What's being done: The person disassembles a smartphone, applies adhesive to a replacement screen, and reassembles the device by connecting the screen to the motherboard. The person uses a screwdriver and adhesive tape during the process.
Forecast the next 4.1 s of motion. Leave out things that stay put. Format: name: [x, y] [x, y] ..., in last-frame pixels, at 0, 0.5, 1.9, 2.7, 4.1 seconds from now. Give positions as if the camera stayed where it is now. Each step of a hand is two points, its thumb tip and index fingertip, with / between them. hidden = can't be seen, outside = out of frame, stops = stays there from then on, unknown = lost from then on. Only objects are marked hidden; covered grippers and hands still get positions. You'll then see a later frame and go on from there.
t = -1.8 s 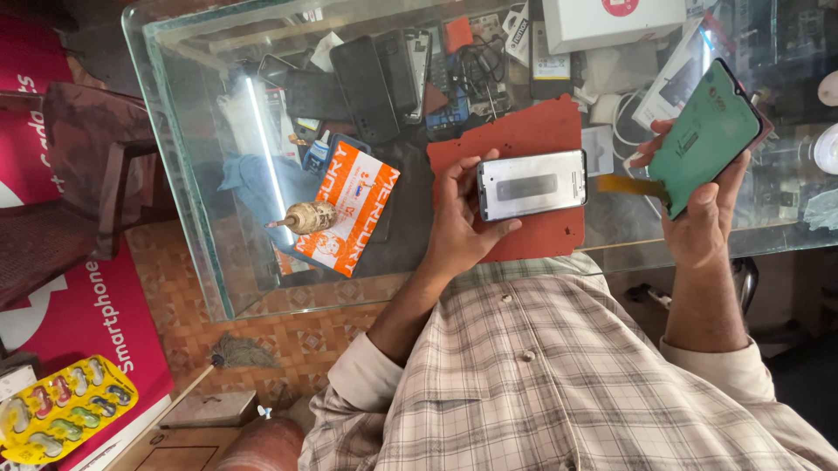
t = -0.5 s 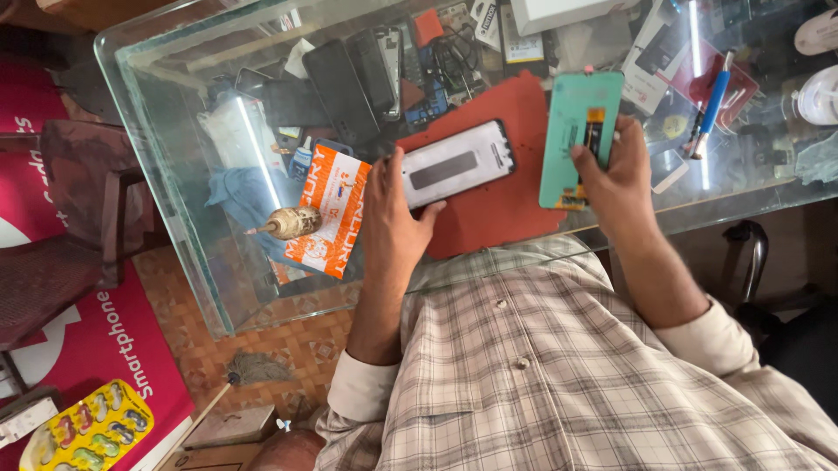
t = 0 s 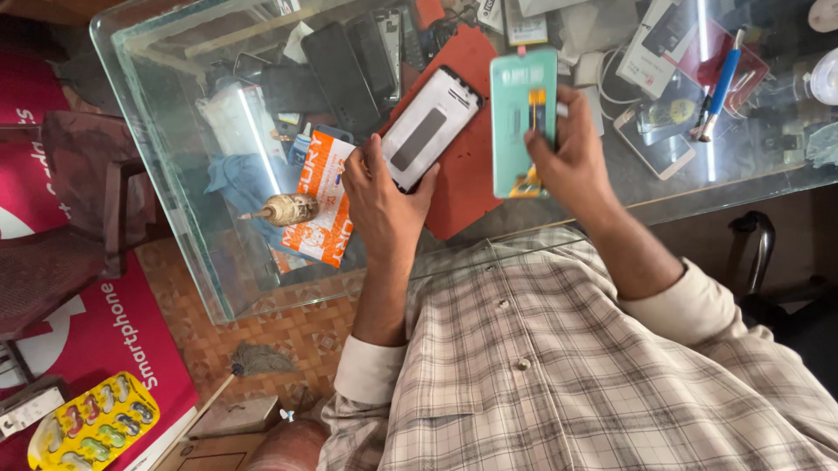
phone body with silver inner frame: [426, 128] [417, 91] stops
green-backed replacement screen: [524, 124] [502, 147] [523, 119] [520, 119] [484, 117]
red work mat: [456, 147] [479, 95] stops
left hand: [434, 167]/[373, 134] [480, 179]/[426, 136] [491, 166]/[477, 137] [521, 178]/[476, 130] [484, 169]/[477, 159]
right hand: [528, 128]/[547, 87] [504, 184]/[517, 151] [681, 76]/[691, 52] [645, 92]/[672, 39] [565, 176]/[575, 134]

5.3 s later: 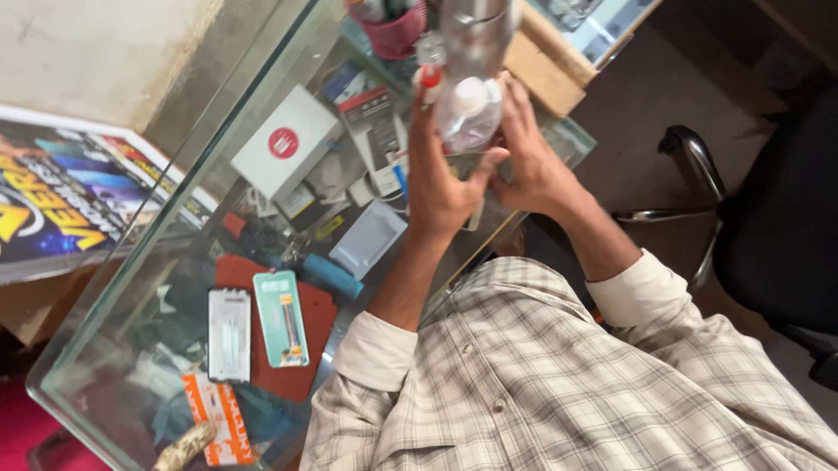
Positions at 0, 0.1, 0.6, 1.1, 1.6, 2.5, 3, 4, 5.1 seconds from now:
white tape roll: hidden [503, 95] [517, 112] [424, 319] [357, 397] [313, 429] [320, 424] [319, 422] [327, 430]
left hand: [504, 156]/[427, 88] [485, 144]/[418, 88] [483, 166]/[415, 105] [422, 323]/[413, 302] [360, 403]/[342, 388] [338, 446]/[302, 445] [348, 437]/[311, 435] [352, 433]/[315, 428] [363, 442]/[307, 438]
right hand: [493, 166]/[501, 85] [513, 151]/[500, 93] [511, 141]/[518, 122] [443, 314]/[436, 323] [372, 383]/[379, 381] [351, 408]/[331, 396] [349, 397]/[335, 391] [352, 402]/[338, 398] [359, 389]/[352, 400]

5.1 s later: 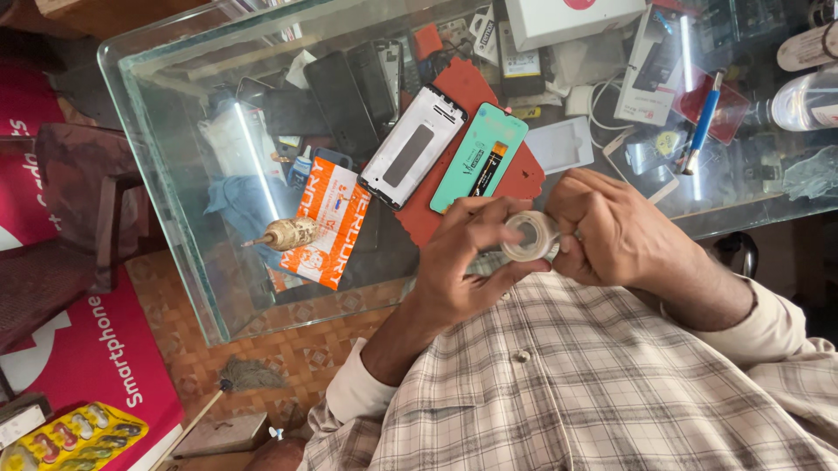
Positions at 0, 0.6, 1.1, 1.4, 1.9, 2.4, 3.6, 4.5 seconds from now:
white tape roll: [528, 235] [522, 234] [539, 233] [563, 248] [593, 254] [590, 247] [599, 245] [604, 243]
strip of white tape: hidden hidden hidden [596, 238] [623, 237] [619, 231] [618, 228] [627, 228]
left hand: [542, 271]/[515, 228] [521, 249]/[514, 244] [546, 256]/[532, 209] [567, 261]/[576, 232] [585, 262]/[606, 245] [578, 256]/[604, 230] [587, 256]/[611, 234] [588, 256]/[618, 233]
right hand: [562, 222]/[577, 222] [557, 230]/[530, 227] [570, 228]/[560, 233] [606, 228]/[610, 229] [641, 222]/[657, 229] [642, 226]/[628, 256] [637, 219]/[631, 241] [647, 217]/[625, 242]

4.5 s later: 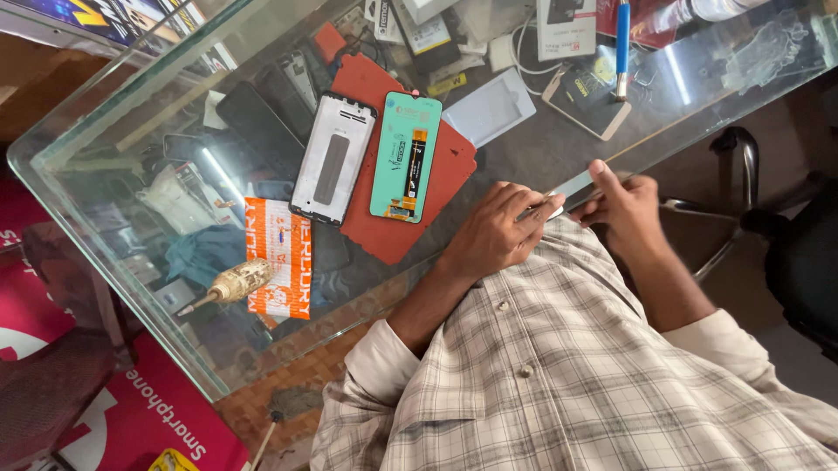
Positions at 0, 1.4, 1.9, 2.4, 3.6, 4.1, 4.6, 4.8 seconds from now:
small razor blade: hidden hidden hidden hidden [563, 195] [560, 195] [564, 212] [599, 189]
left hand: [542, 225]/[562, 196] [545, 223]/[560, 201] [547, 222]/[561, 199] [546, 223]/[561, 198] [533, 223]/[550, 194] [533, 221]/[552, 193] [540, 223]/[550, 190] [557, 227]/[543, 193]
right hand: [595, 165]/[583, 195] outside unknown

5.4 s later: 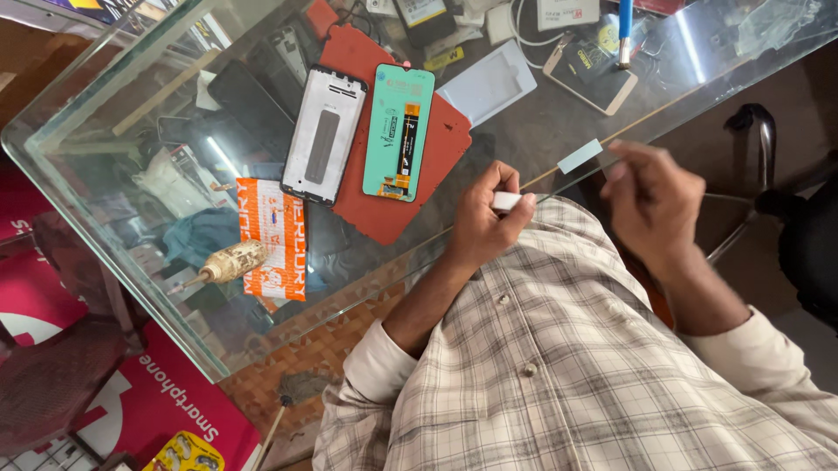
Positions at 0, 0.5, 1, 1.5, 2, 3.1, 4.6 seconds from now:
green-backed replacement screen: [398, 132] [398, 132] [398, 132] [408, 134] [412, 136] [409, 135] [435, 303]
white tape roll: [507, 201] [541, 229] [544, 176] [548, 117] stops
strip of white tape: [580, 156] [580, 156] [580, 156] [580, 156] [580, 156] [613, 173] [413, 212]
small razor blade: [608, 158] [592, 250] hidden hidden hidden hidden hidden
left hand: [535, 199]/[513, 199] [563, 242]/[539, 207] [500, 204]/[458, 180] [442, 176]/[371, 163] [441, 181]/[376, 169] [422, 178]/[376, 155] [418, 214]/[451, 208]
right hand: [614, 154]/[607, 137] [553, 253]/[557, 231] [567, 207]/[572, 216] [602, 192]/[613, 170] [609, 164]/[619, 143] [605, 172]/[618, 156] [507, 202]/[496, 197]

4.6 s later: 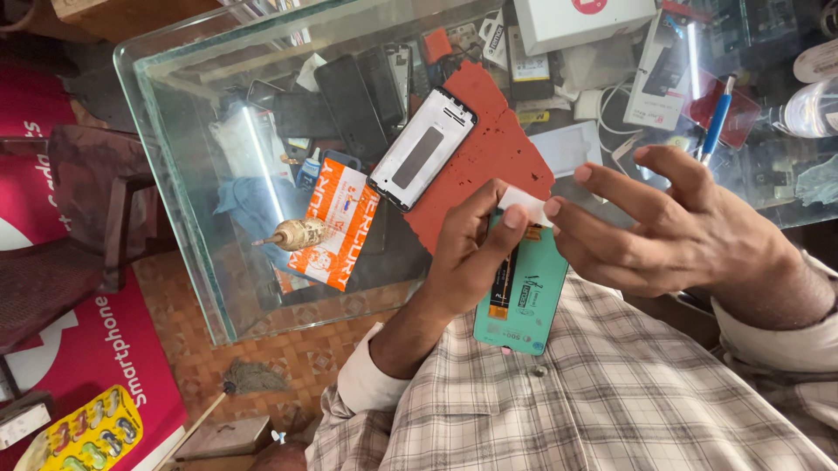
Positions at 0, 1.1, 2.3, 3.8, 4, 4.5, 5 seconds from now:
green-backed replacement screen: [524, 283] [534, 286] [543, 288] stops
strip of white tape: [526, 205] [542, 235] [553, 235] [553, 241] [551, 242] [540, 239] [542, 242]
left hand: [513, 213]/[531, 221] [502, 259]/[524, 218] [516, 241]/[518, 230] [513, 247]/[516, 237] [512, 247]/[515, 238] [497, 253]/[510, 233] [508, 245]/[512, 238]
right hand: [573, 233]/[569, 224] [568, 229]/[581, 223] [582, 242]/[584, 237] [610, 250]/[592, 228] [584, 251]/[584, 240] [577, 246]/[588, 234] [575, 251]/[589, 237]

